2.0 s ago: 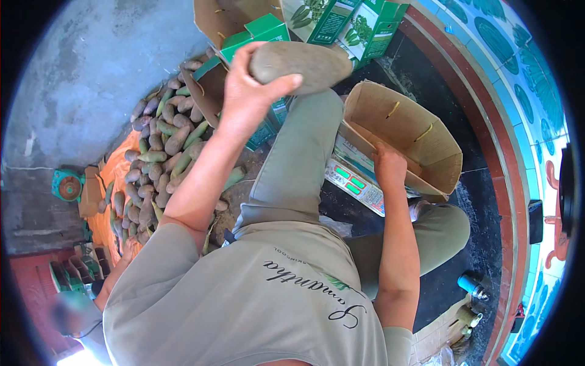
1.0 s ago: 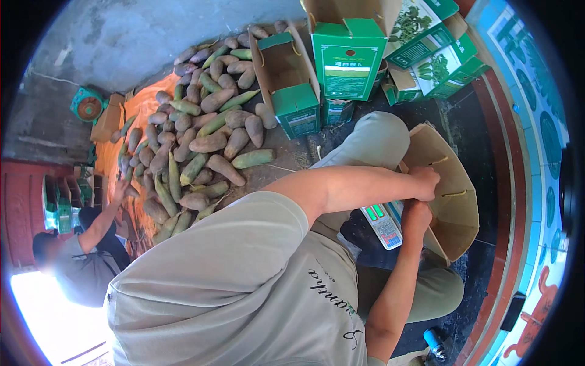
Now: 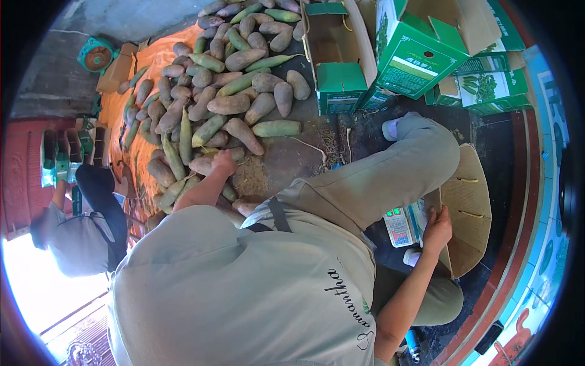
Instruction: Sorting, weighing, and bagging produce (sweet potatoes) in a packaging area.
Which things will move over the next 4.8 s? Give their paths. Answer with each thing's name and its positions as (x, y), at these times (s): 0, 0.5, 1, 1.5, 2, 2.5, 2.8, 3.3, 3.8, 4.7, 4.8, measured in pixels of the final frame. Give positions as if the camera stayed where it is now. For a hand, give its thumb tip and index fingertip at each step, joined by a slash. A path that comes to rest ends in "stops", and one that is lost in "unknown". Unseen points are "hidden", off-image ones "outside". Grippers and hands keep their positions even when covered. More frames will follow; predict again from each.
rough brown sweet potato: (204, 166) (201, 165) (202, 169) (295, 127) (461, 143) (457, 210) (447, 211) stops
left hand: (235, 162)/(232, 153) (222, 170)/(223, 162) (223, 167)/(223, 160) (296, 139)/(289, 118) (464, 166)/(460, 114) (459, 219)/(467, 194) (454, 184)/(467, 173) (256, 129)/(254, 121) (230, 185)/(230, 175) (229, 177)/(228, 172) (228, 177)/(226, 172)

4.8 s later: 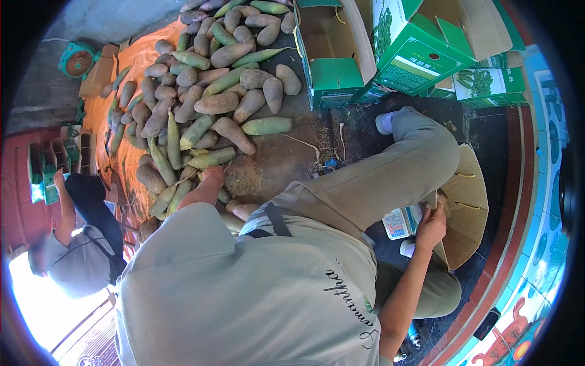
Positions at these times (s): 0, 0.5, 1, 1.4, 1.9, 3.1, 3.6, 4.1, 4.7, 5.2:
slender green root vegetable: hidden hidden (309, 119) (413, 85) (452, 180) hidden hidden hidden hidden hidden
long reddish-brown sweet potato: (234, 135) (234, 135) (234, 135) (234, 135) (234, 135) (234, 135) (237, 135) (238, 137) (244, 140) (251, 144)
left hand: (218, 178)/(217, 172) (233, 175)/(233, 171) (291, 104)/(294, 119) (387, 50)/(389, 88) (474, 171)/(470, 184) (245, 108)/(245, 108) (226, 133)/(221, 120) (227, 134)/(221, 120) (240, 140)/(230, 122) (246, 149)/(235, 129)

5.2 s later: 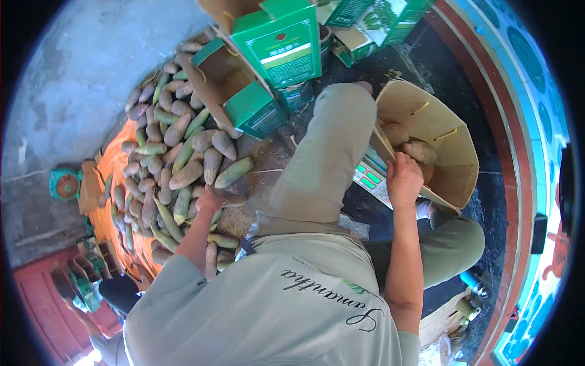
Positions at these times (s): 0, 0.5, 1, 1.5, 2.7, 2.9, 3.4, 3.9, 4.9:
long reddish-brown sweet potato: (229, 195) (244, 95) (416, 124) (396, 135) stops
thick tan sweet potato: (186, 175) hidden hidden hidden (188, 175) (190, 174) (192, 177) (201, 186) (394, 99)
left hand: (227, 202)/(211, 189) (219, 121)/(200, 110) (411, 125)/(398, 98) (320, 85)/(319, 68) (191, 189)/(177, 180) (189, 188)/(173, 177) (197, 185)/(181, 187) (207, 187)/(208, 195) (400, 123)/(383, 108)
right hand: (393, 163)/(399, 159) (389, 160)/(394, 161) (388, 158)/(391, 160) (386, 159)/(392, 159) (398, 163)/(406, 154) (399, 164)/(407, 159) (398, 164)/(407, 156) (393, 164)/(401, 159) (387, 160)/(386, 159)

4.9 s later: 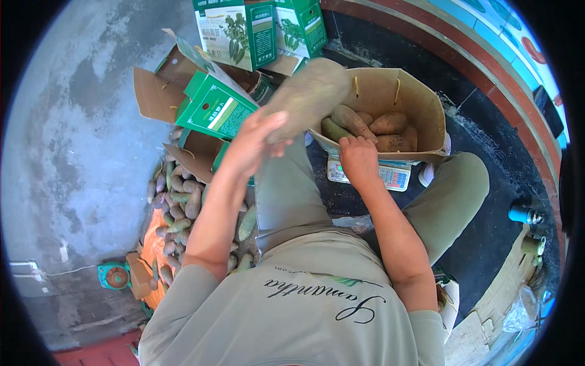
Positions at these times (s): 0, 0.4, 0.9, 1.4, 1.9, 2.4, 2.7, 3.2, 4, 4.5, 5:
thick tan sweet potato: (304, 98) (388, 132) stops
left hand: (287, 116)/(291, 112) (372, 126)/(369, 115) (241, 131)/(243, 125) (248, 199)/(247, 199) (267, 239)/(266, 238) (272, 235)/(270, 235) (272, 234)/(270, 234) (271, 233)/(269, 233) (267, 230)/(263, 228) (264, 229)/(256, 226) (266, 229)/(254, 221)
right hand: (348, 149)/(348, 149) (347, 151)/(346, 145) (347, 151)/(348, 150) (356, 150)/(363, 145) (362, 146)/(370, 148) (361, 146)/(371, 150) (363, 145)/(370, 147) (369, 139)/(373, 140) (369, 140)/(373, 141) (366, 142)/(371, 144) (365, 144)/(372, 147)

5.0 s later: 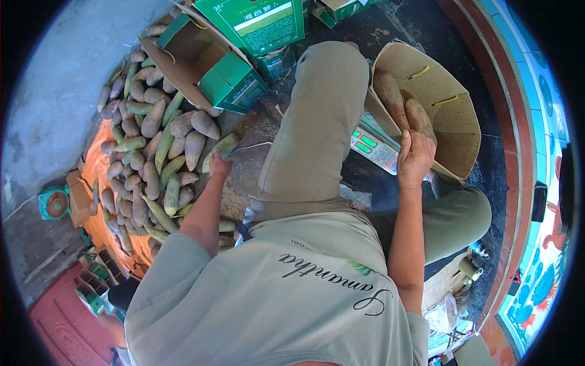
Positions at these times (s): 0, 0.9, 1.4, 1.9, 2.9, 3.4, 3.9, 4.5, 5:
thick green root vegetable: (221, 152) (220, 158) (220, 164) (217, 122) (427, 95) (434, 118) (442, 130) stops
left hand: (232, 162)/(220, 149) (233, 154)/(231, 138) (235, 159)/(232, 145) (220, 131)/(197, 114) (426, 79)/(413, 65) (437, 108)/(425, 101) (430, 84)/(428, 79) (221, 110)/(222, 109) (224, 173)/(225, 171)
right hand: (407, 131)/(411, 136) (411, 135)/(410, 136) (408, 133)/(409, 137) (396, 128)/(399, 133) (371, 127)/(384, 117) (376, 124)/(388, 108) (373, 127)/(384, 118) (413, 131)/(419, 127) (413, 132)/(415, 132)

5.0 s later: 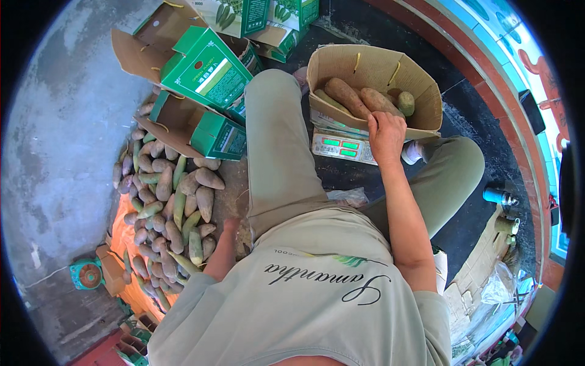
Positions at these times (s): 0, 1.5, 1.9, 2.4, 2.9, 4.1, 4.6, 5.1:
small yellow-green root vegetable: (222, 252) (222, 252) (222, 252) (222, 252) (222, 252) (222, 252) (221, 259) (229, 220)
left hand: (241, 219)/(242, 217) (251, 228)/(247, 227) (250, 231)/(240, 226) (261, 243)/(256, 237) (241, 230)/(230, 228) (240, 246)/(230, 234) (240, 244)/(236, 236) (231, 217)/(219, 207)

